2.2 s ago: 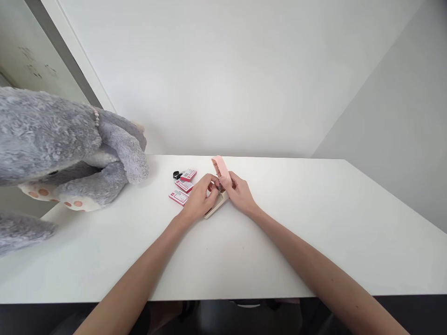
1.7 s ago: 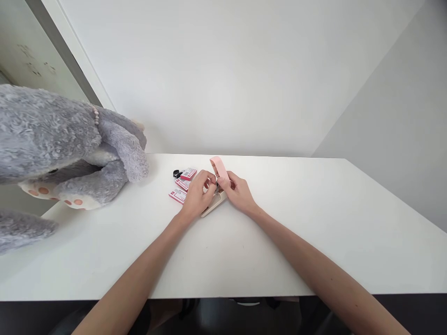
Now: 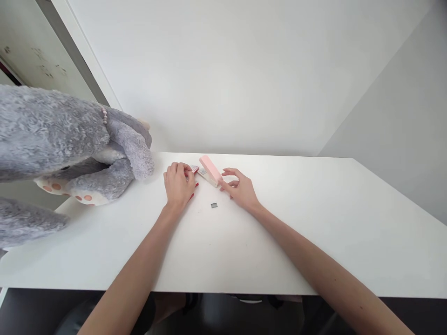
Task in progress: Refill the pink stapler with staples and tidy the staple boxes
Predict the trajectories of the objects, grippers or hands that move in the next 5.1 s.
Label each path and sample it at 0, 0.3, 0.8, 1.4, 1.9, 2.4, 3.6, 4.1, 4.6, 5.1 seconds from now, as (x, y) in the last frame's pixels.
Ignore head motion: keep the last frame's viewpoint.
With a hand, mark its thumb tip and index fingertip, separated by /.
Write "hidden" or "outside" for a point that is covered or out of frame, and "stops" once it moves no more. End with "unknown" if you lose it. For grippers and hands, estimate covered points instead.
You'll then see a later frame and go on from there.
small strip of staples: (214, 205) (214, 205) (213, 202) (214, 191) (219, 186) (230, 173) (236, 169) (227, 175) stops
red and white staple box: hidden hidden hidden (190, 192) (201, 193) (212, 195) (221, 183) (201, 168) stops
left hand: (188, 173)/(191, 173) (191, 175)/(194, 177) (201, 180)/(199, 192) (179, 163)/(194, 183) (197, 166)/(208, 186) (213, 181)/(216, 192) (223, 179)/(222, 170) (200, 164)/(197, 160) (205, 165)/(201, 161) (204, 164)/(206, 165)
right hand: (221, 180)/(223, 172) (211, 199)/(218, 198) (210, 206)/(215, 204) (215, 190)/(215, 194) (219, 185)/(218, 190) (233, 169)/(230, 180) (240, 165)/(234, 172) (230, 173)/(227, 180) (228, 176)/(223, 184) (230, 174)/(226, 180)

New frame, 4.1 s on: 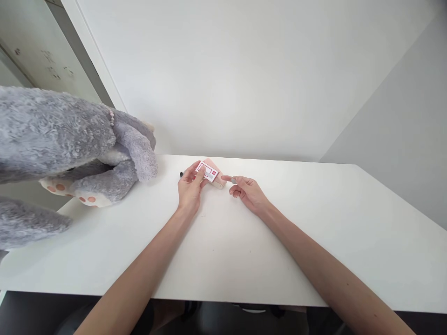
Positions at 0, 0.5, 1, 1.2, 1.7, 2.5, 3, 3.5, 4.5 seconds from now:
red and white staple box: (207, 172) (210, 171) (208, 173) (223, 186) (230, 194) (231, 193) (230, 194) (226, 190) hidden
left hand: (205, 167)/(201, 163) (210, 168)/(205, 165) (209, 167)/(210, 168) (226, 179)/(223, 174) (234, 187)/(232, 182) (234, 187)/(234, 184) (234, 185)/(230, 181) (230, 181)/(227, 180) unknown

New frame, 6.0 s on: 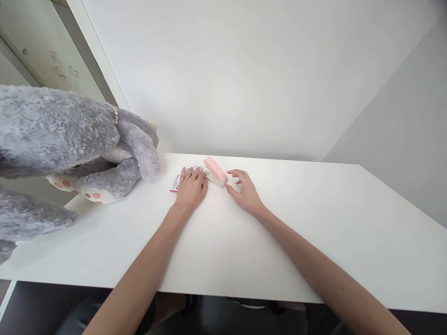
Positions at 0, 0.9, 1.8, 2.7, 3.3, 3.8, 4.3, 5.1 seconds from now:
pink stapler: (216, 172) (216, 173) (217, 173) (227, 174) (229, 173) (230, 176) (229, 174) (234, 177)
red and white staple box: hidden (201, 172) (202, 172) (214, 179) (213, 178) (218, 181) (212, 177) (223, 184)
left hand: (206, 181)/(207, 174) (212, 187)/(211, 180) (212, 187)/(212, 173) (215, 189)/(218, 178) (217, 189)/(213, 174) (219, 190)/(216, 173) (214, 183)/(210, 170) (226, 192)/(224, 177)
right hand: (229, 187)/(227, 174) (226, 191)/(217, 182) (226, 193)/(218, 185) (225, 190)/(224, 180) (233, 192)/(228, 183) (229, 193)/(227, 186) (232, 188)/(229, 184) (234, 189)/(229, 179)

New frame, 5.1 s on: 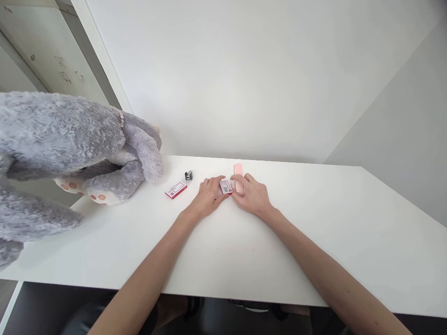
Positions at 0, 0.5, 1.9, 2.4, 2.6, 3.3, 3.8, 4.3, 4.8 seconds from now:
pink stapler: (238, 179) (240, 179) (245, 179) (246, 182) (247, 182) (238, 185) stops
red and white staple box: (226, 186) (229, 189) (226, 186) (231, 191) (226, 188) (205, 179) (208, 180) (207, 180) (204, 179)
left hand: (228, 194)/(226, 179) (232, 198)/(231, 182) (230, 193)/(227, 180) (234, 200)/(231, 182) (230, 195)/(226, 180) (208, 184)/(200, 174) (211, 185)/(202, 175) (223, 183)/(224, 179) (230, 185)/(230, 184)
right hand: (237, 191)/(232, 181) (241, 188)/(235, 185) (248, 180)/(245, 164) (243, 180)/(243, 165) (242, 179)/(242, 167) (235, 180)/(234, 179) (236, 179)/(234, 176) (235, 181)/(232, 178) (235, 181)/(232, 180)

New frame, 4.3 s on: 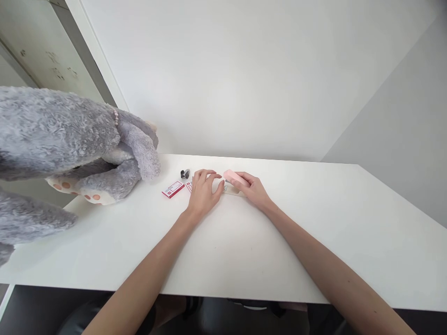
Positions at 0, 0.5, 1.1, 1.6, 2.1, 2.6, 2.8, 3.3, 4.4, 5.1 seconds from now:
pink stapler: (234, 182) (234, 185) (234, 185) (236, 184) (236, 185) (236, 185) (236, 186) (238, 185) (243, 187) (240, 188)
left hand: (221, 182)/(221, 178) (227, 184)/(227, 183) (229, 184)/(226, 187) (231, 186)/(229, 189) (232, 188)/(228, 192) (233, 192)/(228, 195) (234, 193)/(228, 196) (236, 195)/(232, 197) (228, 189)/(228, 188) (203, 179)/(201, 167)
right hand: (232, 180)/(229, 177) (233, 180)/(230, 179) (234, 178)/(231, 177) (235, 177)/(231, 176) (236, 177)/(232, 176) (236, 178)/(232, 177) (236, 178)/(232, 177) (239, 175)/(233, 175) (268, 163)/(259, 164) (261, 173)/(262, 169)

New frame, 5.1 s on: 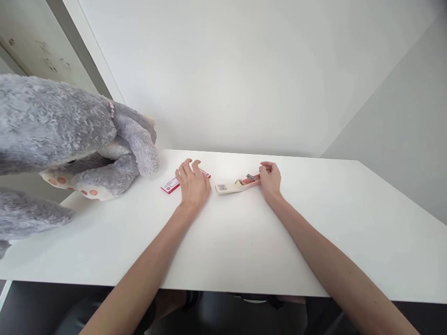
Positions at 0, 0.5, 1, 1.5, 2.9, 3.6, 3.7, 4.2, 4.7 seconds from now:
red and white staple box: (170, 186) (170, 186) (170, 186) hidden (206, 190) (225, 171) (224, 171) (217, 172) (220, 171)
left hand: (202, 175)/(200, 163) (186, 177)/(185, 164) (193, 171)/(186, 168) (184, 162)/(183, 163) (182, 154)/(201, 160) (218, 161)/(225, 163) (219, 162)/(225, 161) (215, 159)/(221, 159) (220, 161)/(224, 159)
right hand: (261, 168)/(261, 165) (258, 170)/(258, 167) (261, 163)/(259, 161) (258, 164)/(256, 161) (213, 192)/(216, 188) (226, 180)/(232, 183) (226, 180)/(231, 182) (224, 183)/(225, 183) (226, 182)/(226, 182)

